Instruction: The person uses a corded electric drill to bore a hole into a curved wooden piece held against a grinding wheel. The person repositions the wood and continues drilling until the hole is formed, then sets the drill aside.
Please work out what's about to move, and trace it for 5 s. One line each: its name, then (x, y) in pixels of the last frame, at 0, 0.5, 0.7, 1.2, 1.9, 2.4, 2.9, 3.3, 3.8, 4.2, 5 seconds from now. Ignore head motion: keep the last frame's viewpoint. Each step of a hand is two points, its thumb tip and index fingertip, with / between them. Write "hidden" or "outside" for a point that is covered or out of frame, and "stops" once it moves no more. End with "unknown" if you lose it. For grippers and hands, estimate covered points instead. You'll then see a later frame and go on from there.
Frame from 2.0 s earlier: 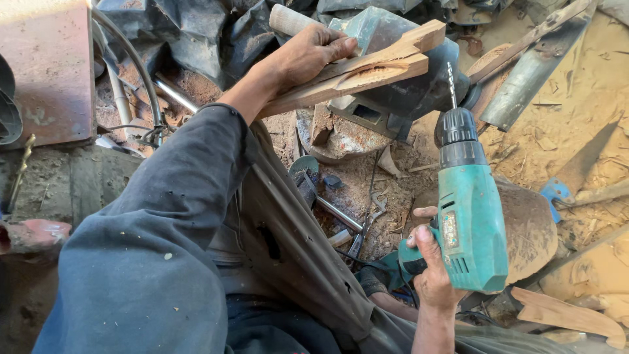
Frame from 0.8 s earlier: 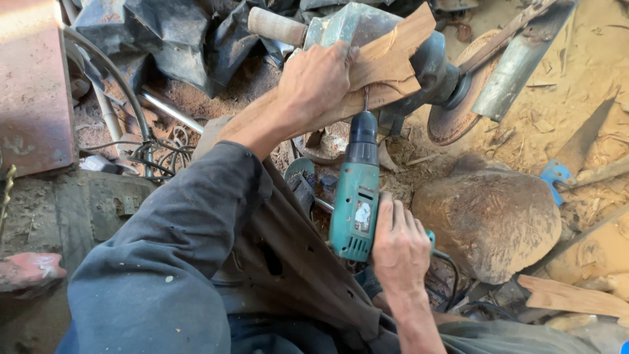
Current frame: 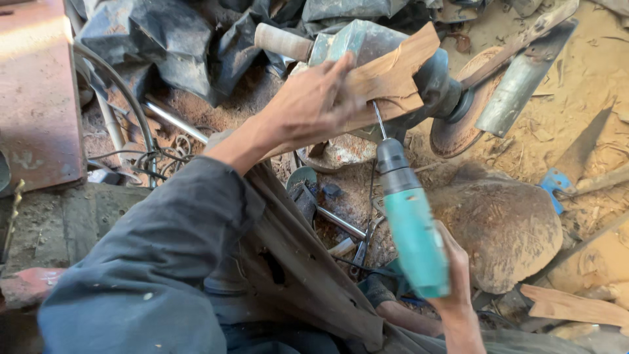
teal corded electric drill: (411, 228) (462, 208) (458, 198) (454, 188) (398, 225) (379, 214) (395, 208) (377, 216) (381, 212) (464, 244) (431, 211)
curved wooden piece: (366, 90) (357, 91) (358, 91) (383, 80) (375, 86) (370, 98) (370, 94) (359, 95) (350, 96) (310, 101) (347, 96)
left hand: (357, 104)/(345, 60) (335, 134)/(334, 61) (334, 134)/(336, 62) (373, 133)/(350, 68) (370, 135)/(355, 61) (348, 141)/(353, 66) (338, 141)/(353, 62) (344, 141)/(343, 61) (338, 143)/(339, 60) (321, 64)/(321, 59) (351, 82)/(329, 71)
right hand: (406, 245)/(414, 220) (446, 234)/(426, 208) (452, 222)/(426, 204) (431, 212)/(417, 193) (393, 248)/(409, 220) (399, 238)/(410, 203) (409, 217)/(419, 191) (388, 229)/(407, 197) (382, 251)/(407, 204) (427, 260)/(446, 237) (395, 235)/(398, 209)

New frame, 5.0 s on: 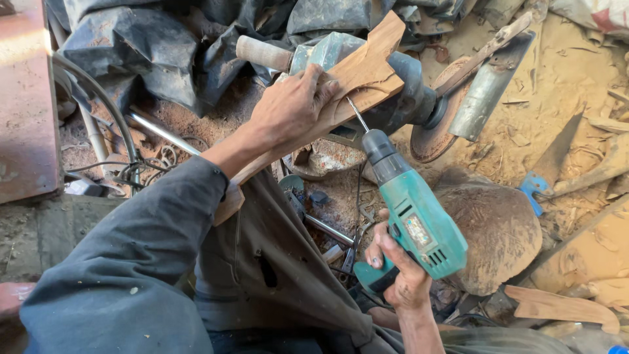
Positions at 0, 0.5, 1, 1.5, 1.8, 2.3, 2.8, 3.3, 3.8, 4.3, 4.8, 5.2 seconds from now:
teal corded electric drill: (417, 214) (412, 192) (440, 201) (434, 201) (429, 200) (427, 204) (432, 219) (455, 217) (446, 222) (442, 221) (433, 227) (495, 259)
curved wooden piece: (334, 103) (339, 102) (344, 112) (359, 117) (362, 112) (362, 110) (365, 118) (363, 124) (364, 122) (364, 121) (358, 123) (294, 112)
left hand: (337, 90)/(316, 80) (342, 87)/(325, 80) (346, 92)/(328, 86) (363, 94)/(340, 92) (364, 92)/(344, 93) (362, 92)/(344, 88) (363, 110)/(347, 92) (360, 112)/(343, 100) (363, 111)/(345, 100) (361, 105)/(345, 96) (357, 101)/(345, 97) (324, 65)/(324, 78)
right hand: (383, 239)/(386, 213) (377, 220)/(385, 198) (408, 228)/(405, 203) (407, 222)/(400, 203) (399, 230)/(394, 211) (402, 228)/(392, 211) (411, 246)/(399, 224) (428, 251)/(415, 225) (416, 252)/(406, 230) (410, 255)/(402, 228) (402, 260)/(394, 237) (445, 284)/(440, 241)

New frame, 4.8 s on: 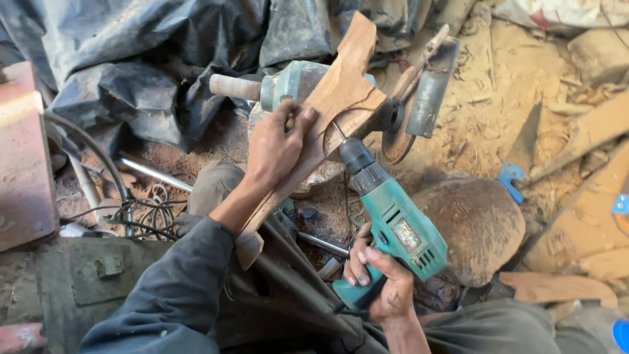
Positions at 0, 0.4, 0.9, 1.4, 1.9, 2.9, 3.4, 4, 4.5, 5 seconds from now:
teal corded electric drill: (396, 218) (449, 238) (392, 221) (372, 208) (384, 196) (458, 232) (461, 230) (399, 218) (375, 191) (387, 184)
curved wooden piece: (319, 133) (264, 130) (277, 134) (287, 131) (299, 135) (294, 96) (291, 122) (294, 124) (300, 121) (301, 125)
left hand: (314, 113)/(306, 112) (284, 85)/(288, 97) (289, 92)/(286, 96) (295, 100)/(293, 100) (298, 102)/(296, 108) (286, 91)/(282, 63) (304, 93)/(308, 99) (299, 91)/(297, 92) (304, 94)/(298, 97) (303, 94)/(299, 97)
right hand: (371, 253)/(363, 232) (408, 268)/(403, 230) (359, 253)/(359, 218) (342, 239)/(343, 218) (352, 222)/(354, 206) (418, 252)/(419, 223) (418, 254)/(417, 222) (364, 247)/(365, 220) (352, 216)/(350, 202) (356, 216)/(354, 200)

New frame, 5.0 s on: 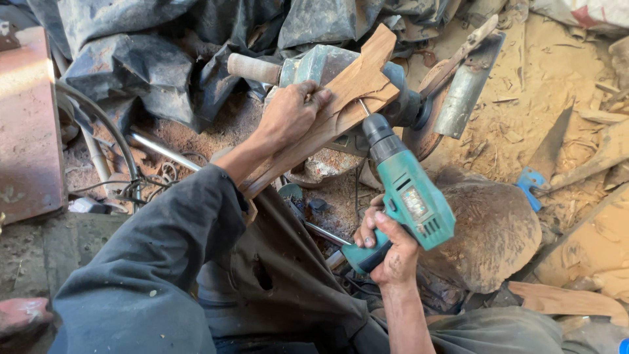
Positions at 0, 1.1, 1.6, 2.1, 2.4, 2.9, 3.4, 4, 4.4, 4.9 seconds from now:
teal corded electric drill: (409, 192) (396, 200) (447, 238) (463, 240) (462, 244) (452, 241) (443, 239) (351, 250) (353, 231) (358, 231)
curved wooden piece: (322, 123) (327, 120) (349, 103) (278, 23) (300, 91) (294, 88) (349, 94) (355, 97) (363, 102) (364, 105)
left hand: (328, 91)/(322, 94) (334, 93)/(326, 92) (344, 86)/(335, 90) (282, 18)/(267, 18) (319, 88)/(300, 84) (333, 84)/(312, 79) (346, 116)/(346, 114) (306, 112)/(288, 91) (324, 122)/(301, 107) (322, 123)/(303, 102)
right hand: (374, 222)/(372, 205) (367, 224)/(365, 209) (420, 266)/(408, 234) (434, 269)/(420, 233) (432, 270)/(421, 234) (424, 268)/(415, 233) (405, 263)/(403, 227) (351, 284)/(367, 243) (380, 238)/(381, 213) (387, 236)/(387, 212)

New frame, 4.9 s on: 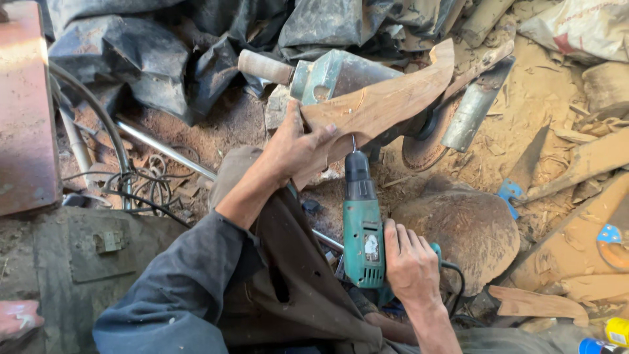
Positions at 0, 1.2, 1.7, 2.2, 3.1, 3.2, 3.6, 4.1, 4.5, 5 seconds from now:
teal corded electric drill: (364, 234) (363, 231) (355, 245) (364, 236) (618, 263) outside (514, 260) (498, 250) (523, 242) (523, 242)
curved wooden piece: (378, 108) (377, 101) (373, 105) (371, 102) (416, 100) (483, 195) (469, 217) (471, 209) (491, 215) (497, 220)
left hand: (335, 125)/(314, 101) (332, 120)/(300, 98) (329, 122)/(314, 106) (329, 120)/(316, 104) (340, 148)/(324, 113) (385, 206)/(383, 193) (410, 233)/(405, 221) (403, 228)/(402, 211) (426, 233)/(429, 231) (352, 141)/(344, 130)
right hand: (392, 241)/(394, 217) (385, 234)/(391, 214) (380, 247)/(384, 222) (389, 244)/(391, 221) (555, 286)/(612, 278) (579, 274)/(595, 284) (499, 273)/(518, 265) (478, 270)/(507, 256) (546, 236)/(526, 214) (558, 198)/(514, 183)

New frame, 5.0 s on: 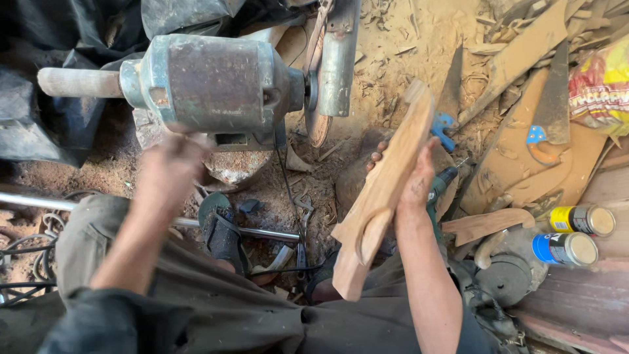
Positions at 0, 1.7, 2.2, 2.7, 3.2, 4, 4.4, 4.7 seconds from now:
curved wooden piece: (388, 182) (349, 169) (419, 189) (386, 174) stops
bench grinder motor with sanding wheel: (214, 87) hidden (227, 91) stops
right hand: (435, 141)/(397, 138) (369, 121)/(367, 123) (436, 148)/(454, 143) (330, 140)/(330, 135) (318, 116)/(333, 106) (324, 104)/(333, 96) (320, 97)/(328, 89) (325, 93)/(332, 86)

